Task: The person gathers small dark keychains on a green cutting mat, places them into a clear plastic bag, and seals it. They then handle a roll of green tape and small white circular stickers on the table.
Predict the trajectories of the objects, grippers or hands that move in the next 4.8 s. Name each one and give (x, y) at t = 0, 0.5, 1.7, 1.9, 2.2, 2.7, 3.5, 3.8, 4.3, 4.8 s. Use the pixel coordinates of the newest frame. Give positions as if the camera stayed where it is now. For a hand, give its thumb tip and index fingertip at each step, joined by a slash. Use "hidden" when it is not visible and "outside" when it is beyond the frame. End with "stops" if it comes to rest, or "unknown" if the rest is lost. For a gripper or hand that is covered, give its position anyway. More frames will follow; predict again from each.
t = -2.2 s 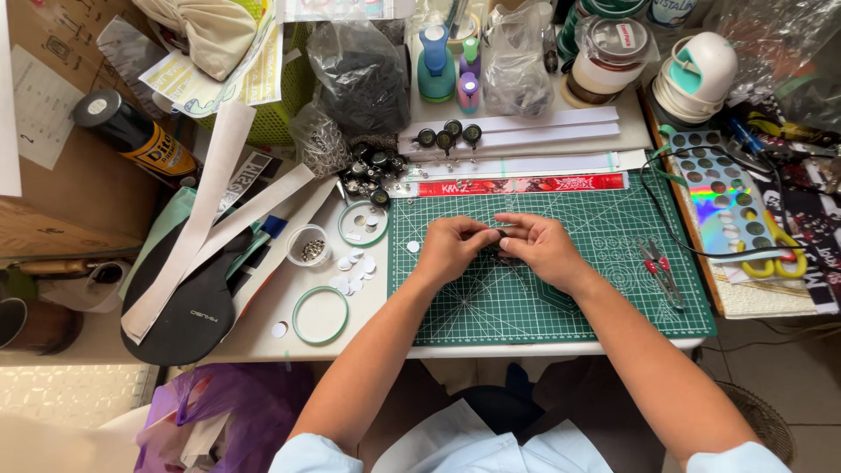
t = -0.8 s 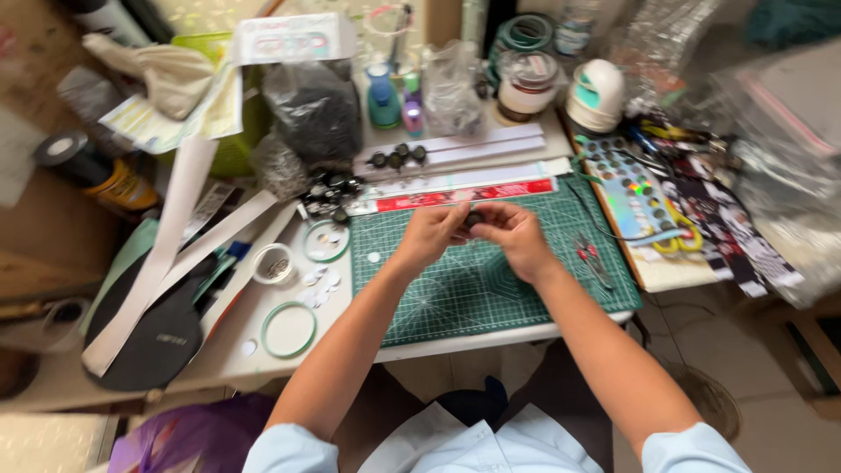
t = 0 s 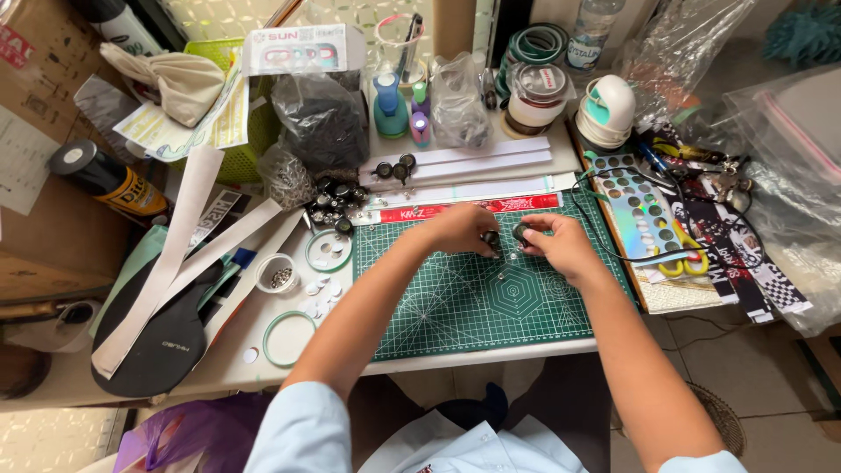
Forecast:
round black reel keychain: (523, 234) (486, 246) stops
round black reel keychain: (490, 240) (477, 262) stops
round black reel keychain: (407, 162) (408, 162) (507, 237) (507, 237) (507, 237) (507, 237) (507, 237) (507, 237) hidden hidden
round black reel keychain: (384, 169) hidden (383, 171) (385, 177) (446, 209) (525, 234) hidden hidden hidden hidden
left hand: (488, 257)/(493, 234) (401, 168)/(419, 141) (366, 177)/(381, 164) (387, 174)/(385, 174) (407, 196)/(408, 189) (356, 228)/(350, 214) (390, 195)/(394, 191) (359, 194)/(357, 186) (413, 192)/(414, 189) (481, 243)/(482, 230)
right hand: (523, 231)/(520, 219) (529, 222)/(537, 210) (526, 242)/(528, 233) (473, 232)/(473, 221) (425, 214)/(421, 196) (515, 214)/(504, 218) (545, 234)/(555, 234) (519, 228)/(525, 224) (440, 216)/(436, 206) (527, 242)/(531, 235)

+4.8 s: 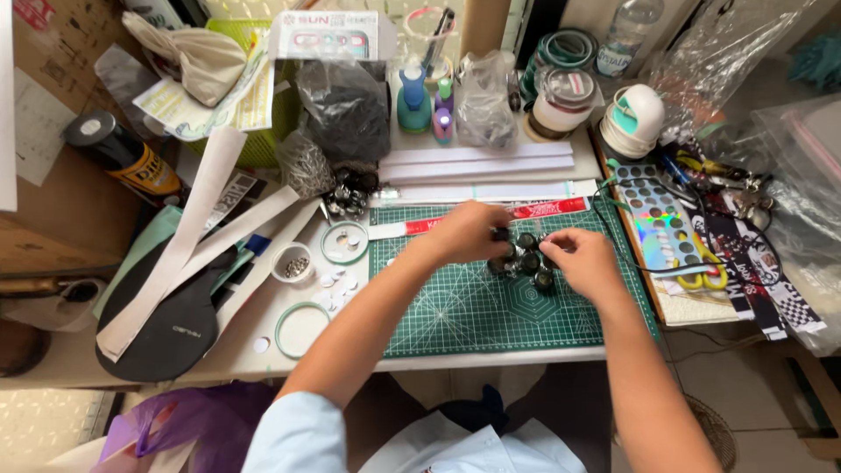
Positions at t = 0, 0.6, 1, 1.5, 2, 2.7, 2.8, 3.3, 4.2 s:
left hand: (501, 246)/(501, 233) (367, 174)/(366, 178) (361, 181)/(358, 172) (534, 216)/(523, 224) (379, 182)/(372, 175) (357, 181)/(354, 183) (388, 182)/(384, 185) (379, 190)/(376, 187) (517, 255)/(513, 217)
right hand: (545, 248)/(549, 241) (571, 239)/(569, 235) (525, 234)/(526, 227) (527, 235)/(526, 223) (540, 249)/(549, 235) (460, 241)/(461, 225) (443, 229)/(435, 220) (522, 211)/(508, 215) (566, 242)/(577, 233)

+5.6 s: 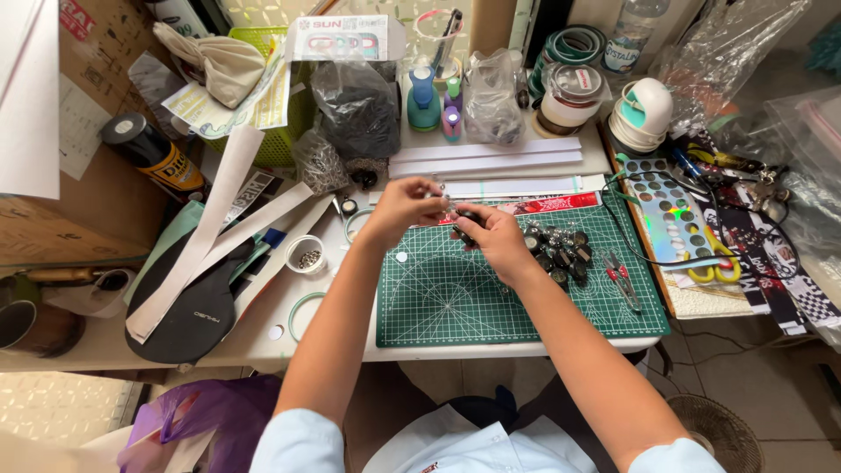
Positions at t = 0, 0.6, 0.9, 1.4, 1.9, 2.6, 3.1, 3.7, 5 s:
left hand: (443, 201)/(441, 196) (451, 203)/(453, 196) (522, 251)/(522, 237) (358, 175)/(359, 178) (441, 188)/(449, 171) (355, 195)/(355, 199) (375, 178)/(370, 173) (505, 224)/(515, 199) (411, 273)/(412, 261)
right hand: (461, 219)/(455, 208) (556, 249)/(555, 233) (525, 269)/(543, 217) (501, 254)/(493, 236) (523, 228)/(509, 221) (576, 247)/(579, 229) (580, 256)/(581, 226) (584, 248)/(593, 229) (625, 289)/(638, 272)

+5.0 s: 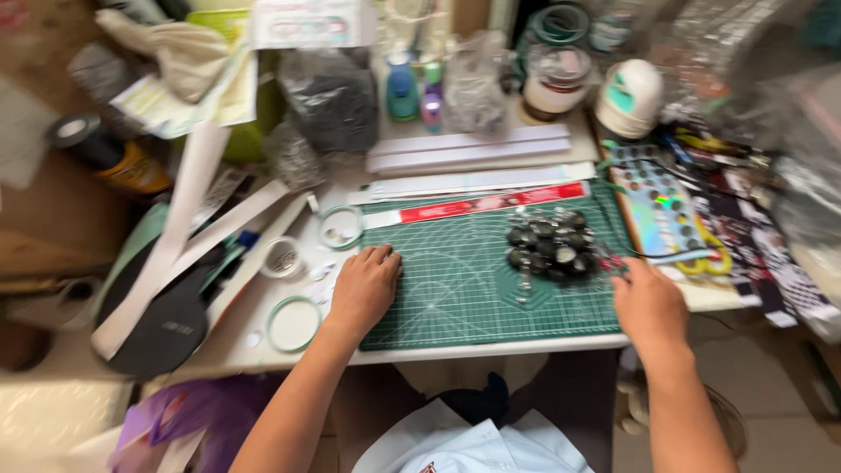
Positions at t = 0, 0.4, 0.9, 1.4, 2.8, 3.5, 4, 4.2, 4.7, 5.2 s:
red-handled thread snips: (610, 264) (678, 234) (691, 212) (693, 204) hidden hidden hidden hidden hidden hidden
small green-rimmed lid with white discs: (342, 227) (337, 226) (338, 200) stops
pack of clear bags with pink strip: (804, 112) (804, 112) (804, 112) (804, 112) (804, 112) (804, 112) outside outside outside outside
left hand: (393, 271)/(393, 258) (372, 261)/(362, 248) (382, 257)/(359, 236) (353, 332)/(323, 305) (460, 206)/(473, 195) (738, 195)/(723, 190) (804, 201)/outside (807, 193)/outside (826, 65)/(825, 64) outside
right hand: (613, 279)/(627, 261) (672, 255)/(691, 240) (701, 231)/(716, 224) (719, 214)/(720, 222) (452, 237)/(472, 168) (832, 169)/(828, 167) outside outside outside outside

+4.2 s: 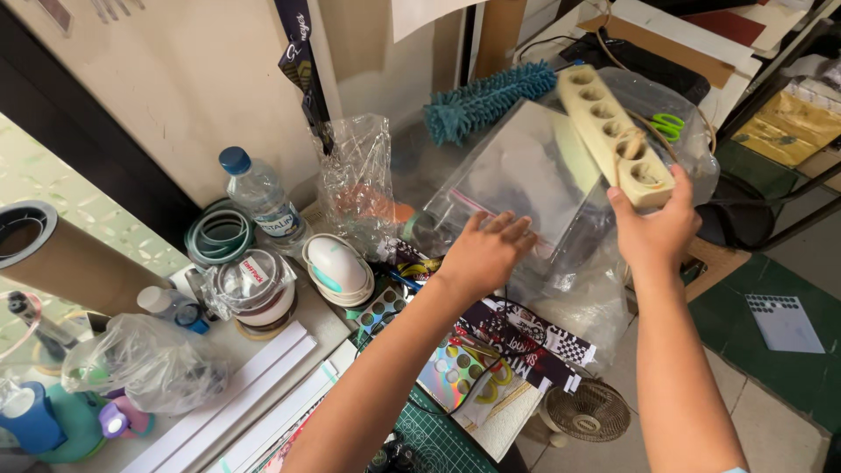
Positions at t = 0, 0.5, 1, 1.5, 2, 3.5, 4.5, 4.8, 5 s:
pack of clear bags with pink strip: (523, 177) (520, 164) (457, 95) (486, 180) stops
single clear plastic bag: hidden hidden (563, 238) (574, 259) (561, 286) (554, 261) (565, 274) (557, 286) (551, 300)
left hand: (511, 253)/(531, 235) (450, 171)/(449, 169) (368, 132)/(373, 129) (557, 284)/(552, 267) (549, 296)/(531, 276) (482, 211)/(473, 186) (479, 207)/(481, 185) (486, 200)/(485, 181) (487, 187)/(484, 171)
right hand: (609, 194)/(670, 167) (570, 206)/(640, 183) (586, 291)/(607, 265) (579, 277)/(579, 264) (571, 276)/(570, 270) (509, 236)/(501, 217) (510, 259)/(498, 244) (517, 261)/(514, 253) (520, 248)/(516, 239)

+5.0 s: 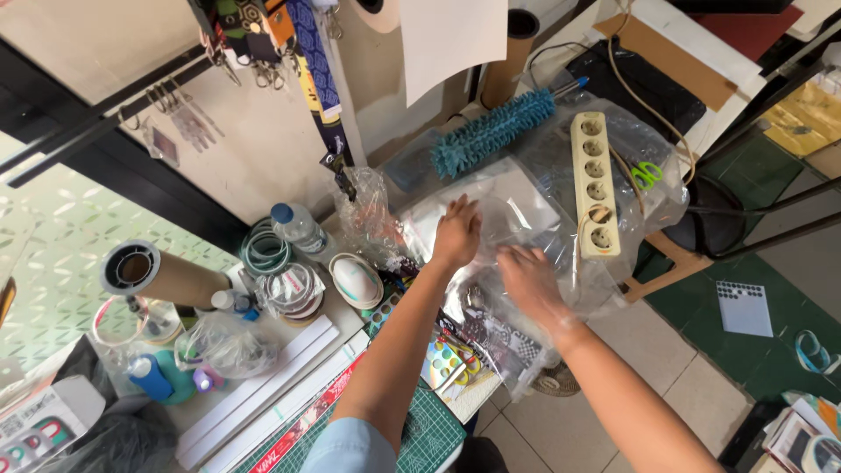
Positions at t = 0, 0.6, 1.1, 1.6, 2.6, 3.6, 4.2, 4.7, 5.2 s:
single clear plastic bag: (519, 309) (512, 294) (520, 391) (335, 363) outside outside outside (280, 460) outside
left hand: (480, 212)/(479, 195) (436, 241)/(443, 255) (447, 318)/(419, 274) (254, 365)/(292, 346) outside outside outside outside outside
right hand: (500, 265)/(499, 256) (539, 314)/(539, 304) (538, 362)/(533, 351) (360, 340)/(349, 330) outside outside (309, 455)/(316, 449) (317, 434)/(327, 439) outside

